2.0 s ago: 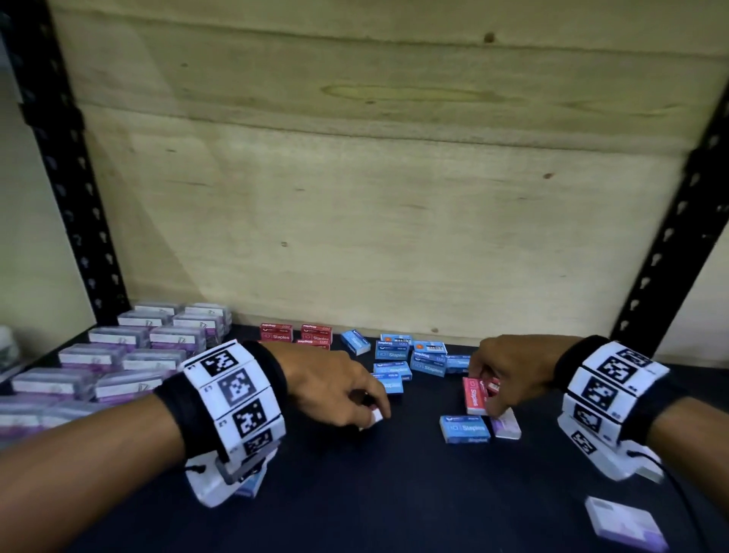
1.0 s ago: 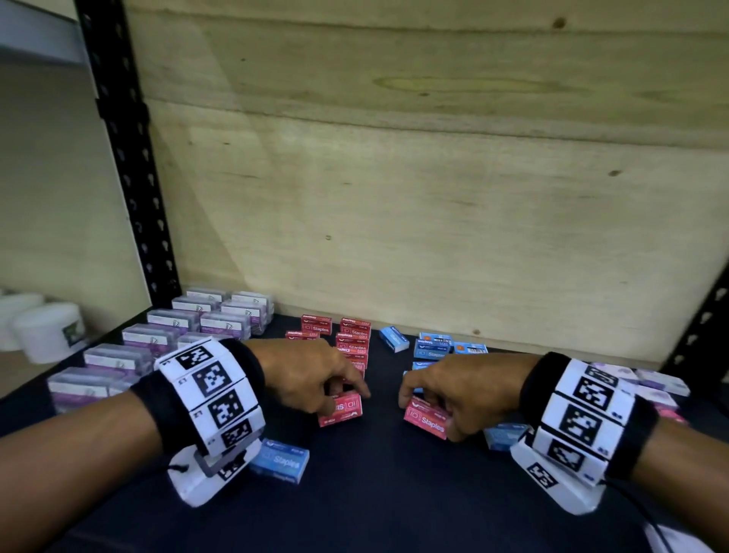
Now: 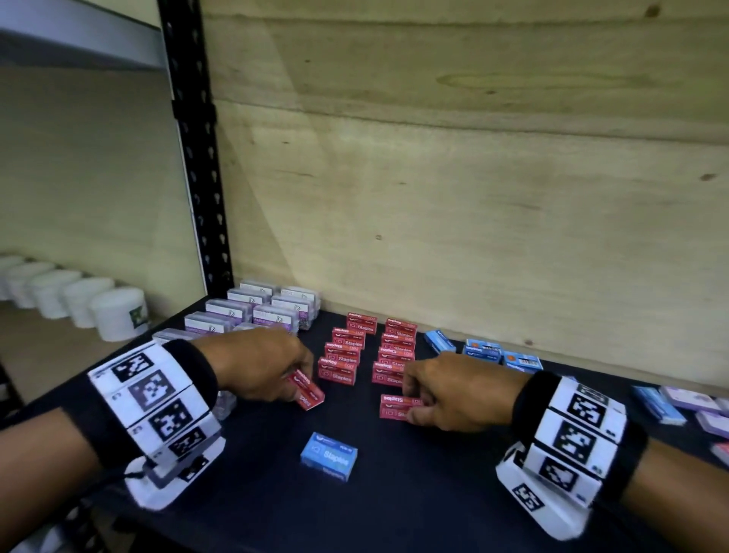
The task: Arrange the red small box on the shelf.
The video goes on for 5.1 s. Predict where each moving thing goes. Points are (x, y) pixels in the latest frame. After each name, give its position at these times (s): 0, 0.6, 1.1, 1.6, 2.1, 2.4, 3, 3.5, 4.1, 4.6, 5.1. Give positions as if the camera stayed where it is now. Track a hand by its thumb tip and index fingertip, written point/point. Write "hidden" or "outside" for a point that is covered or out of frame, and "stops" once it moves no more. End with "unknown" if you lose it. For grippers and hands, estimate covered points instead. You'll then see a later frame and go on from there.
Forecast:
small red staples box: (305, 390) (330, 397) (325, 393) stops
small red staples box: (401, 407) (370, 406) (380, 401) stops
small red staples box: hidden (607, 416) (607, 416) (607, 416) (607, 416) (619, 421) (612, 416) (602, 397) (451, 358) (322, 376) (306, 403)
small red staples box: (721, 453) (721, 453) (721, 453) (721, 453) (721, 453) outside outside (722, 428) (546, 375) (404, 402) (377, 423)
left hand: (306, 393)/(314, 381) (330, 404)/(337, 390) (322, 399)/(331, 380) (367, 385)/(366, 354) (582, 416)/(565, 385) (624, 417)/(622, 408) (611, 412)/(617, 410) (609, 382)/(609, 383) (454, 343)/(460, 343) (317, 361)/(327, 361) (296, 391)/(308, 390)
right hand: (402, 414)/(405, 398) (372, 411)/(378, 399) (382, 406)/(388, 393) (432, 404)/(442, 379) (714, 426)/(716, 413) outside outside outside/(711, 417) (553, 387)/(550, 376) (406, 400)/(395, 385) (374, 424)/(364, 405)

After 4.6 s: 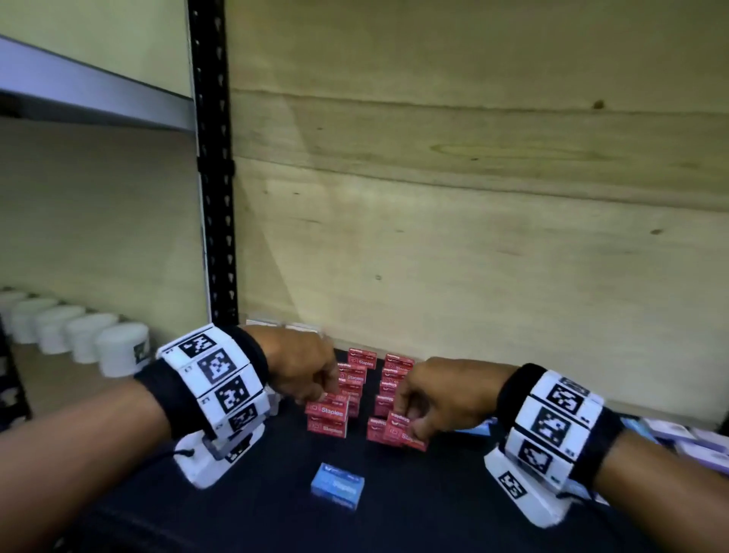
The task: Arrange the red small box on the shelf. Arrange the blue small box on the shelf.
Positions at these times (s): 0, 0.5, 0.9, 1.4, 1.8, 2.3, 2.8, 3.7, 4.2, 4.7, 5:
small red staples box: (328, 408) (311, 436) (314, 440) (323, 444) stops
small red staples box: (406, 432) (381, 454) stops
small blue staples box: (337, 485) (337, 485) (337, 485) (337, 485) (341, 485) (402, 445) (478, 469) (470, 483) stops
left hand: (326, 393)/(334, 393) (305, 421)/(315, 421) (307, 426)/(321, 425) (325, 449)/(331, 435) (335, 497)/(343, 468) (402, 460)/(400, 433) (483, 475)/(472, 452) (468, 390)/(469, 375) (468, 394)/(472, 382) (468, 401)/(474, 393) (484, 374)/(480, 365)
right hand: (409, 429)/(398, 416) (379, 453)/(369, 436) (377, 456)/(368, 440) (385, 443)/(384, 431) (463, 474)/(471, 464) (520, 451)/(532, 445) (538, 394)/(537, 392) (517, 402)/(517, 386) (515, 401)/(518, 388) (522, 379)/(527, 390) (529, 380)/(522, 383)

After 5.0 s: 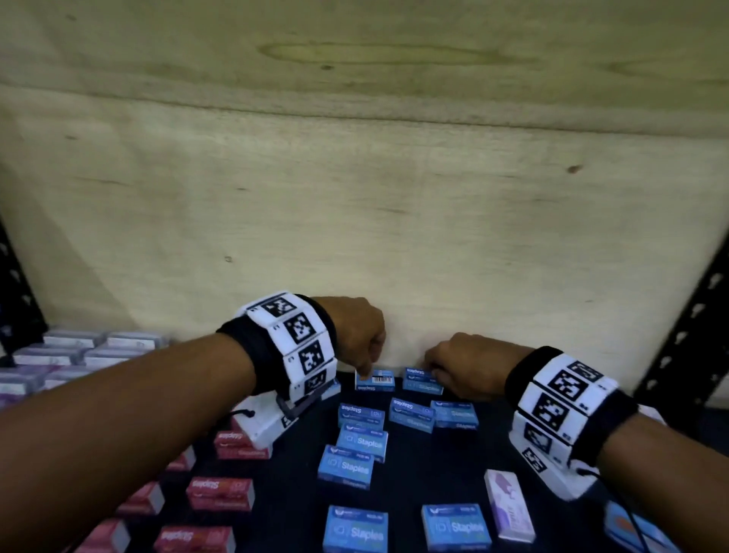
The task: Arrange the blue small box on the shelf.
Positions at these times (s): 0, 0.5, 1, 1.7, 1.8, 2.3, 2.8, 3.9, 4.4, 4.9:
small blue staples box: (321, 381) (321, 381) (321, 381) (321, 381) (321, 381) (321, 381) (327, 383) (369, 390) (374, 389) (376, 391)
small blue staples box: (454, 415) (454, 415) (454, 415) (454, 415) (454, 415) (454, 415) (453, 414) (439, 398) (432, 395) (430, 395)
left hand: (376, 374)/(375, 359) (367, 389)/(368, 365) (378, 379)/(382, 369) (373, 370)/(377, 361) (374, 370)/(375, 362) (337, 362)/(345, 349) (311, 383)/(334, 365) (359, 391)/(364, 374) (380, 384)/(373, 369) (355, 418)/(352, 401)
right hand: (434, 371)/(428, 372) (440, 372)/(425, 369) (445, 372)/(447, 377) (440, 380)/(441, 374) (440, 379)/(443, 375) (445, 384)/(458, 366) (468, 421)/(467, 406) (451, 409)/(458, 391) (443, 405)/(454, 383) (425, 419)/(446, 399)

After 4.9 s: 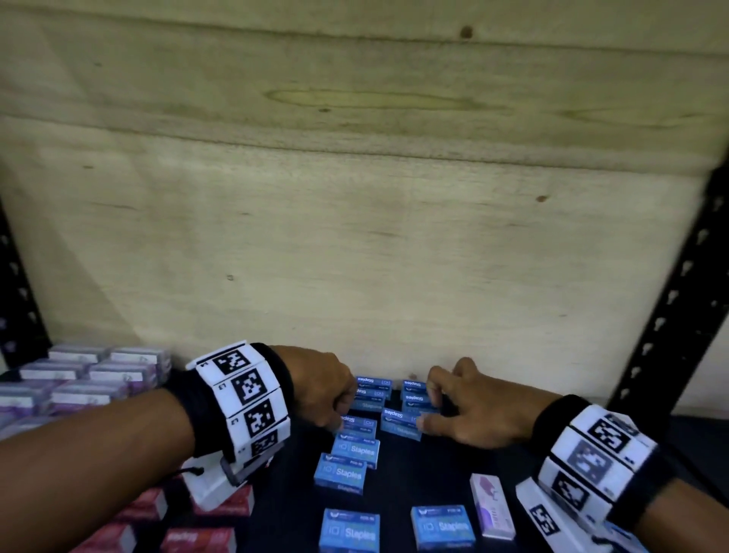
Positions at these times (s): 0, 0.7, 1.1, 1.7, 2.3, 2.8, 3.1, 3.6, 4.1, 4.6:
small blue staples box: (357, 428) (372, 424) stops
small blue staples box: (402, 423) (425, 427) (425, 428) (421, 432) stops
small blue staples box: (355, 449) (355, 449) (355, 449) (355, 449) (355, 449) (356, 451) (359, 447) (426, 446) (442, 448) (439, 454)
small blue staples box: (341, 473) (341, 473) (341, 473) (341, 473) (336, 477) (327, 484) (315, 487) (342, 470) (370, 456) (377, 460)
left hand: (349, 427)/(346, 411) (359, 421)/(355, 404) (361, 423)/(355, 406) (352, 445)/(345, 405) (325, 481)/(312, 462) (310, 498)/(305, 466) (301, 494)/(296, 469) (332, 474)/(325, 451) (359, 458)/(351, 435) (356, 521)/(343, 492)
right hand: (414, 427)/(433, 408) (437, 430)/(441, 415) (439, 434)/(445, 418) (430, 443)/(433, 406) (379, 435)/(352, 401) (365, 462)/(324, 419) (368, 466)/(332, 416) (445, 464)/(399, 424) (458, 465)/(416, 424) (446, 458)/(412, 431)

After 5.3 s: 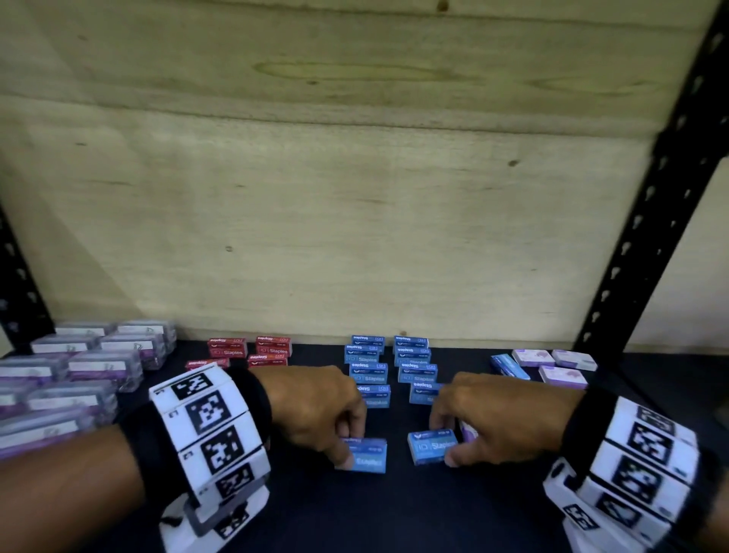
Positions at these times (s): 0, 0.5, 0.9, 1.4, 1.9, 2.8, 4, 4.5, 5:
small blue staples box: (363, 455) (374, 427) stops
small blue staples box: (433, 446) (435, 427) stops
small blue staples box: (509, 366) (509, 366) (509, 366) (509, 366) (523, 371) (509, 371) (396, 428) (375, 456) (376, 457)
small blue staples box: hidden hidden hidden (578, 444) (577, 442) (575, 409) (474, 444) (443, 458) (443, 458)
left hand: (357, 461)/(361, 440) (370, 439)/(370, 417) (372, 435)/(373, 410) (454, 444)/(440, 411) (507, 384)/(512, 363) (505, 375)/(511, 358) (388, 429)/(396, 409) (367, 463)/(359, 439) (371, 467)/(365, 441)
right hand: (439, 463)/(430, 430) (438, 436)/(443, 412) (434, 430)/(442, 407) (531, 394)/(532, 383) (571, 459)/(564, 420) (575, 394)/(569, 396) (475, 428)/(475, 433) (444, 447)/(447, 447) (444, 469)/(449, 450)

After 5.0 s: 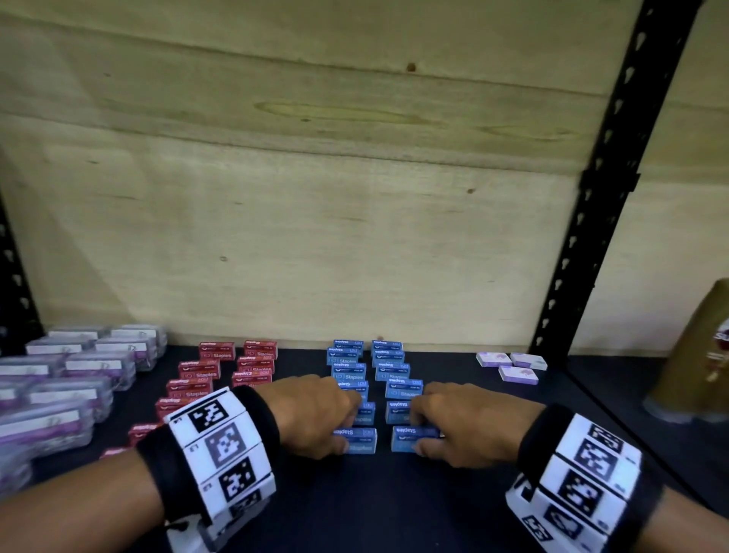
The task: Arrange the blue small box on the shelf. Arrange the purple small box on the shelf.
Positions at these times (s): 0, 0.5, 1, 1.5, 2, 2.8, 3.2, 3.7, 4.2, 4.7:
small purple and white box: (443, 417) (443, 417) (443, 417) (443, 417) (460, 413) (469, 378) (471, 369) (469, 369) (457, 359) (459, 354)
small purple and white box: (518, 374) (518, 374) (518, 374) (518, 374) (520, 379) (528, 401) stops
left hand: (351, 446)/(346, 425) (358, 447)/(352, 423) (416, 393)/(408, 375) (435, 394)/(453, 390) (452, 404)/(461, 400) (466, 367)/(455, 374) (469, 358)/(468, 359) (457, 366)/(481, 375) (462, 359)/(449, 347) (466, 354)/(453, 340)
right hand: (414, 446)/(419, 432) (414, 443)/(416, 431) (487, 386)/(487, 381) (526, 378)/(517, 362) (533, 394)/(529, 380) (499, 364)/(490, 352) (512, 375)/(503, 360) (510, 374)/(502, 360) (504, 363)/(500, 353) (505, 367)/(500, 352)

